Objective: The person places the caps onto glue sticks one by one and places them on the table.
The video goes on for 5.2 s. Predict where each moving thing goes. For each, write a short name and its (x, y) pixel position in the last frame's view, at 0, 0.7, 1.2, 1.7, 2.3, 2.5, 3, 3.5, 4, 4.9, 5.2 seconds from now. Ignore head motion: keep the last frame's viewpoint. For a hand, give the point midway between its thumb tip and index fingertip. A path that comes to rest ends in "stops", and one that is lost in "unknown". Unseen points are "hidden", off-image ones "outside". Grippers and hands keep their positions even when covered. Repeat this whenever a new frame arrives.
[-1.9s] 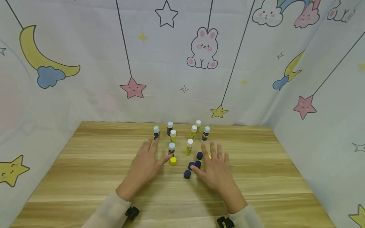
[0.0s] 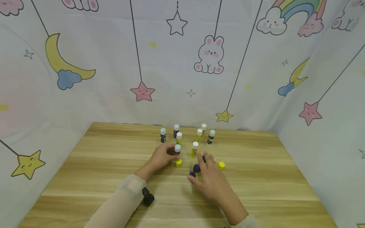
dark blue cap: (192, 175) (192, 175) (192, 177) (189, 177) (193, 151) (193, 148) (189, 147) (189, 148) (188, 150) stops

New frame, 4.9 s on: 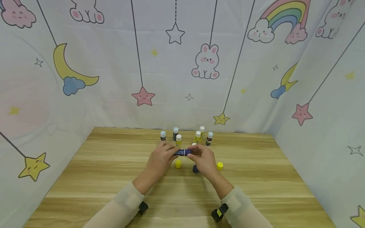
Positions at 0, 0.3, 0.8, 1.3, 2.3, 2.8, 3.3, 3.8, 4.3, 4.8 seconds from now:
dark blue glue stick: (179, 152) (180, 154) (181, 153) (181, 153) (182, 156) (189, 156) (219, 153) (249, 153) (268, 153) (272, 152)
dark blue cap: (188, 152) (188, 153) (189, 153) (189, 153) (190, 156) (200, 155) (230, 150) (257, 147) (274, 146) (277, 146)
left hand: (176, 152) (176, 152) (177, 152) (178, 152) (178, 156) (177, 155) (167, 151) (163, 146) (160, 145) (159, 145)
right hand: (185, 151) (185, 152) (185, 151) (186, 152) (184, 154) (194, 154) (223, 148) (248, 145) (266, 144) (271, 144)

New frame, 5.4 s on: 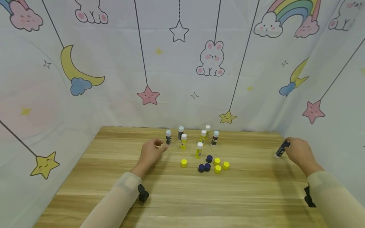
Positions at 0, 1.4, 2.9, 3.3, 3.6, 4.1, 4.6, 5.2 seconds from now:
dark blue glue stick: (168, 137) (168, 137) (168, 136) (168, 135) (169, 136) (170, 137) (172, 138) (176, 142)
left hand: (162, 144) (165, 139) (167, 136) (167, 136) (167, 137) (168, 138) (170, 139) (174, 143)
right hand: (280, 143) (251, 150) (229, 166) (228, 165) (225, 166) (219, 164) (212, 162) (202, 163)

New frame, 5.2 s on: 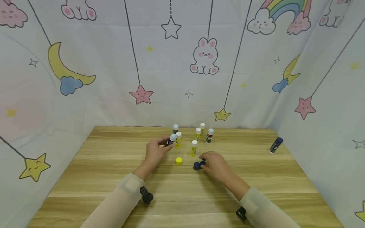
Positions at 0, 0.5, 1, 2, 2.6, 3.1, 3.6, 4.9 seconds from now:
dark blue glue stick: (171, 141) (172, 145) (173, 148) (172, 150) (173, 152) (173, 153) (174, 153) (178, 154)
dark blue cap: (197, 166) (197, 166) (196, 166) (194, 163) (193, 160) (194, 156) (194, 155) (190, 155)
left hand: (169, 141) (170, 145) (171, 149) (171, 151) (172, 152) (171, 154) (171, 153) (174, 155)
right hand: (197, 161) (192, 163) (189, 166) (188, 163) (189, 159) (191, 155) (191, 154) (188, 153)

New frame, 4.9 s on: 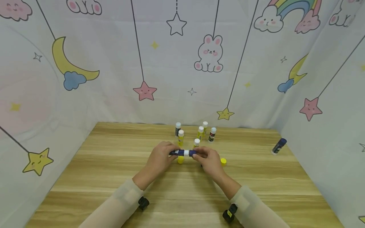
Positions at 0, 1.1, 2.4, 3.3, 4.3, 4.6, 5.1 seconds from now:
left hand: (176, 153) (177, 153) (178, 153) (180, 154) (183, 155) stops

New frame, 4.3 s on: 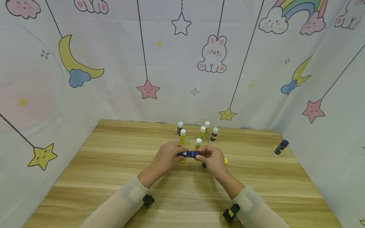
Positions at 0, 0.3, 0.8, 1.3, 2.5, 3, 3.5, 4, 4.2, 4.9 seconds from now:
dark blue glue stick: (186, 154) (187, 154) (187, 155) (187, 155) (218, 151) (240, 151) (259, 153) (269, 151) stops
dark blue cap: (196, 154) (196, 154) (196, 155) (198, 154) (229, 150) (250, 147) (267, 148) (273, 146) stops
left hand: (185, 154) (185, 154) (186, 155) (185, 155) (172, 143) (167, 138) (167, 135) (168, 134) (168, 134) (173, 131)
right hand: (193, 153) (193, 153) (194, 153) (194, 152) (226, 147) (244, 145) (259, 145) (267, 144) stops

